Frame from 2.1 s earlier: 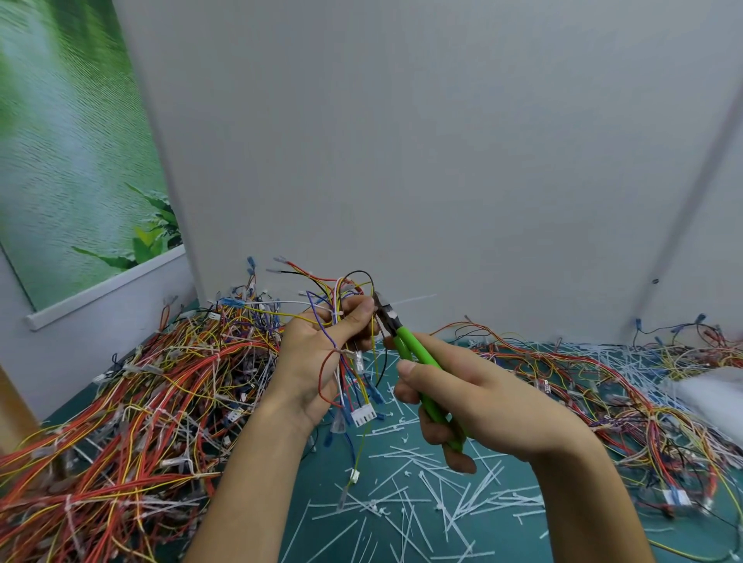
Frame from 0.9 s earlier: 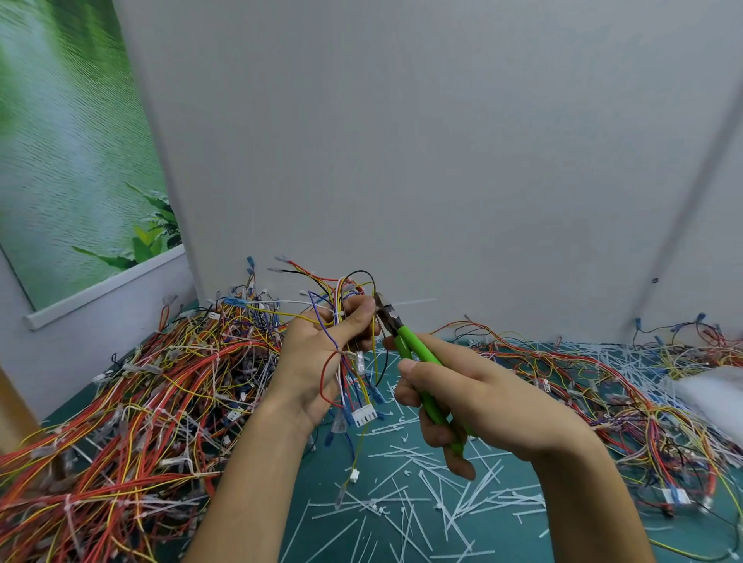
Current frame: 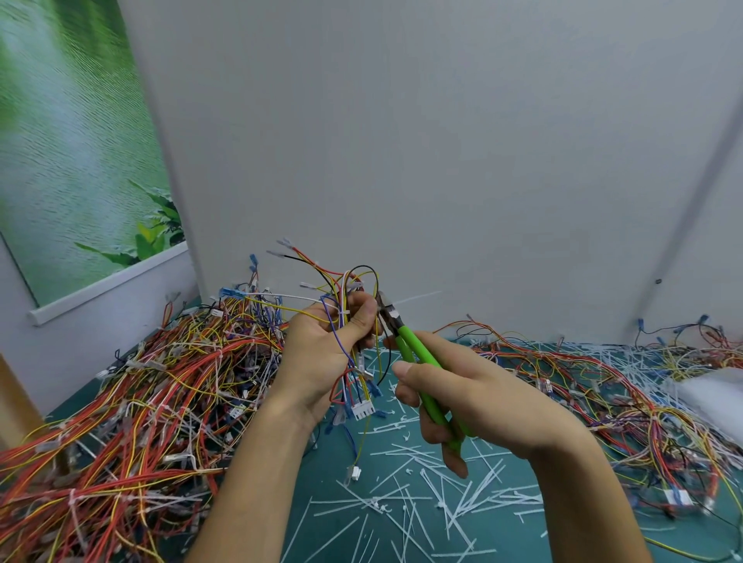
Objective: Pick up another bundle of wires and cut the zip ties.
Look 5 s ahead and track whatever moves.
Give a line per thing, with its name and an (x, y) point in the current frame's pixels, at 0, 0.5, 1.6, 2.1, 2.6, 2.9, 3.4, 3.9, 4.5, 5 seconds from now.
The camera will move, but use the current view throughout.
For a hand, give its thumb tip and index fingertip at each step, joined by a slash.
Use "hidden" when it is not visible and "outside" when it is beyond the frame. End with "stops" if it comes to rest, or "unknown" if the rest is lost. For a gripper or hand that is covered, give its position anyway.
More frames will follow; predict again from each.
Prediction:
right hand: (390, 371)/(383, 364) (392, 381)/(376, 355) (393, 389)/(382, 353) (410, 391)/(380, 355) (402, 386)/(378, 354) (395, 394)/(377, 359) (399, 394)/(381, 358) (404, 395)/(383, 347) (401, 391)/(379, 358) (390, 391)/(381, 360)

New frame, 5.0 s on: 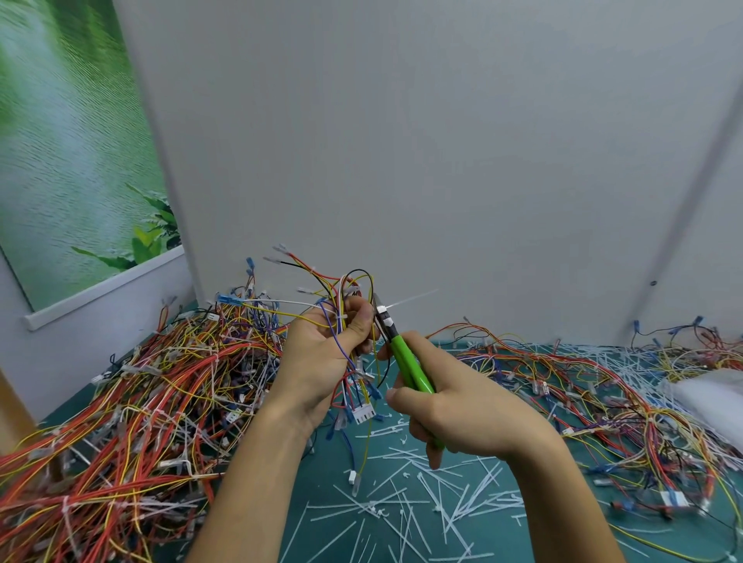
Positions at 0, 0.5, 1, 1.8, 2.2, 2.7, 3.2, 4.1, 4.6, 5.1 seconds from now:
right hand: (386, 394)/(377, 364) (393, 384)/(375, 364) (398, 382)/(382, 364) (392, 383)/(380, 364) (381, 389)/(382, 368) (383, 389)/(388, 369) (374, 385)/(370, 365) (363, 384)/(362, 355) (370, 387)/(373, 354) (366, 393)/(368, 355)

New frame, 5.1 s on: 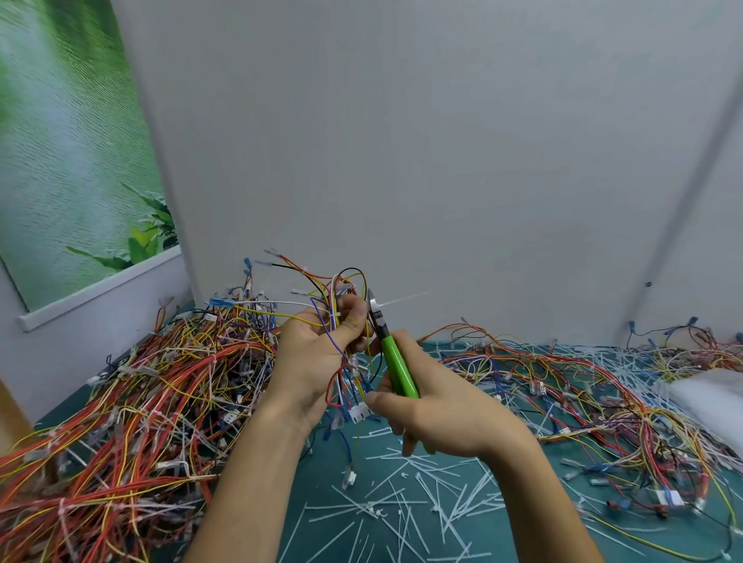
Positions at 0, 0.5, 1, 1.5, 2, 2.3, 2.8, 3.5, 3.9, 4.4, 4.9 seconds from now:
left hand: (367, 305)/(369, 307) (368, 306)/(369, 307) (367, 308)/(367, 310) (367, 308)/(367, 309) (367, 305)/(369, 305) (370, 309)/(368, 310) (366, 306)/(365, 309) (368, 306)/(370, 311) (364, 302)/(368, 305) (362, 300)/(364, 303) (353, 298)/(353, 302)
right hand: (365, 394)/(367, 356) (366, 394)/(371, 370) (380, 386)/(371, 366) (378, 382)/(371, 363) (383, 383)/(372, 363) (367, 390)/(373, 368) (365, 392)/(371, 369) (372, 386)/(375, 365) stops

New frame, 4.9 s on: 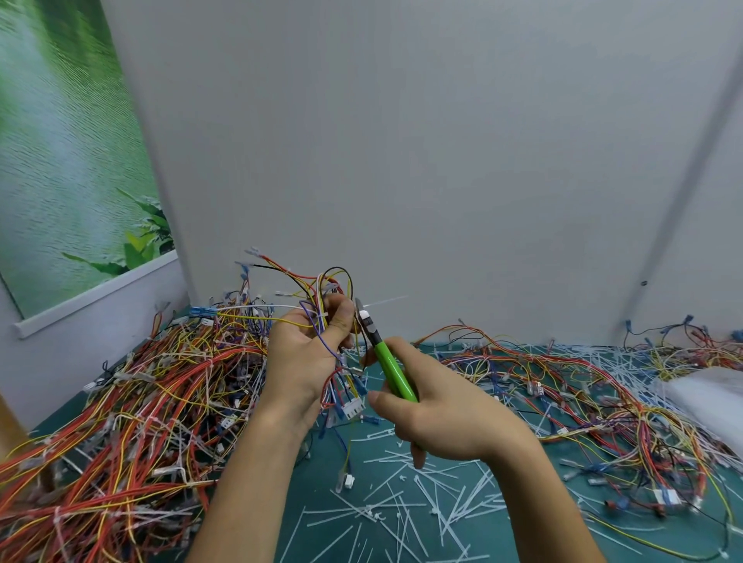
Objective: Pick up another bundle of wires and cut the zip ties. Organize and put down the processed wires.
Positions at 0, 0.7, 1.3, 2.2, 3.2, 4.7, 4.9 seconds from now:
green-handled wire cutters: (391, 368) (436, 365) (401, 436) (410, 438) stops
multicolored wire harness: (326, 331) (334, 336) (344, 342) (348, 341) (336, 332) (316, 321) (316, 322)
left hand: (348, 301)/(348, 305) (360, 308)/(362, 309) (373, 318)/(375, 318) (374, 315)/(382, 329) (344, 299)/(379, 323) (306, 297)/(327, 298) (306, 298)/(329, 300)
right hand: (368, 391)/(369, 363) (406, 380)/(420, 371) (378, 445)/(411, 400) (411, 337)/(404, 336) (444, 315)/(447, 314) (497, 306)/(457, 294) (484, 324)/(457, 292)

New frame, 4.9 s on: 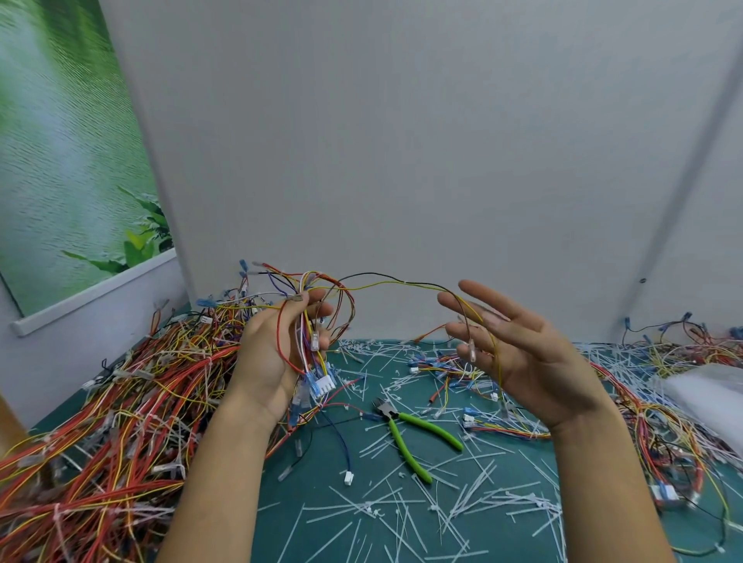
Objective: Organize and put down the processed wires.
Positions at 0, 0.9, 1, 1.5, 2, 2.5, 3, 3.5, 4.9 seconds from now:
multicolored wire harness: (316, 319) (361, 344) (374, 346) (386, 340) (389, 336) (383, 343) (397, 344) (413, 322) (376, 260)
left hand: (306, 295)/(329, 297) (374, 323)/(398, 339) (385, 334)/(408, 353) (390, 347)/(398, 363) (345, 338)/(357, 331) (369, 320)/(372, 316) (376, 423)/(399, 388) (275, 282)/(302, 267) (287, 282)/(316, 306)
right hand: (484, 321)/(457, 290) (409, 338)/(393, 346) (406, 335)/(384, 341) (397, 324)/(381, 312) (396, 341)/(385, 327) (389, 374)/(373, 324) (407, 362)/(387, 317) (459, 361)/(420, 329) (423, 359)/(417, 322)

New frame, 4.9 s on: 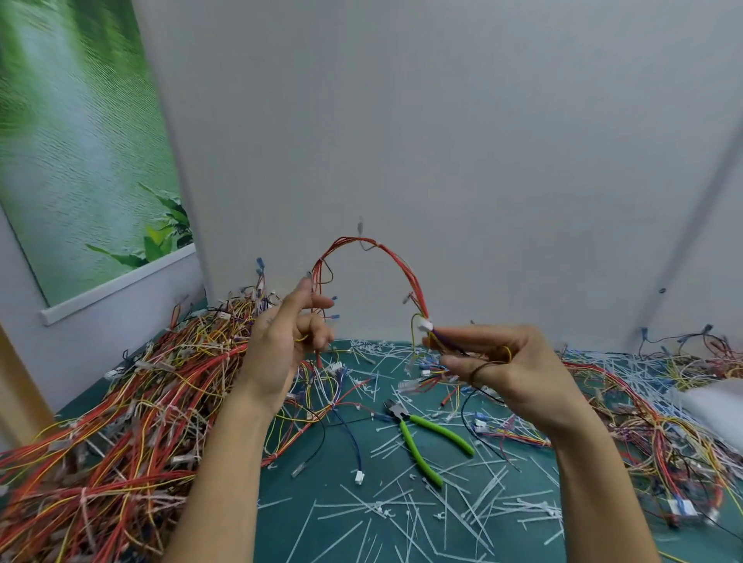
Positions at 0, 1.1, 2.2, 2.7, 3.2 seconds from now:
multicolored wire harness: (395, 262) (399, 351) (429, 222) (416, 222) (525, 345)
left hand: (307, 281)/(333, 305) (372, 393)/(383, 385) (366, 237)/(365, 243) (387, 256)/(392, 280) (646, 529)/(621, 492)
right hand: (439, 361)/(434, 325) (467, 300)/(465, 272) (533, 213)/(508, 207) (504, 231)/(486, 214) (519, 299)/(511, 292)

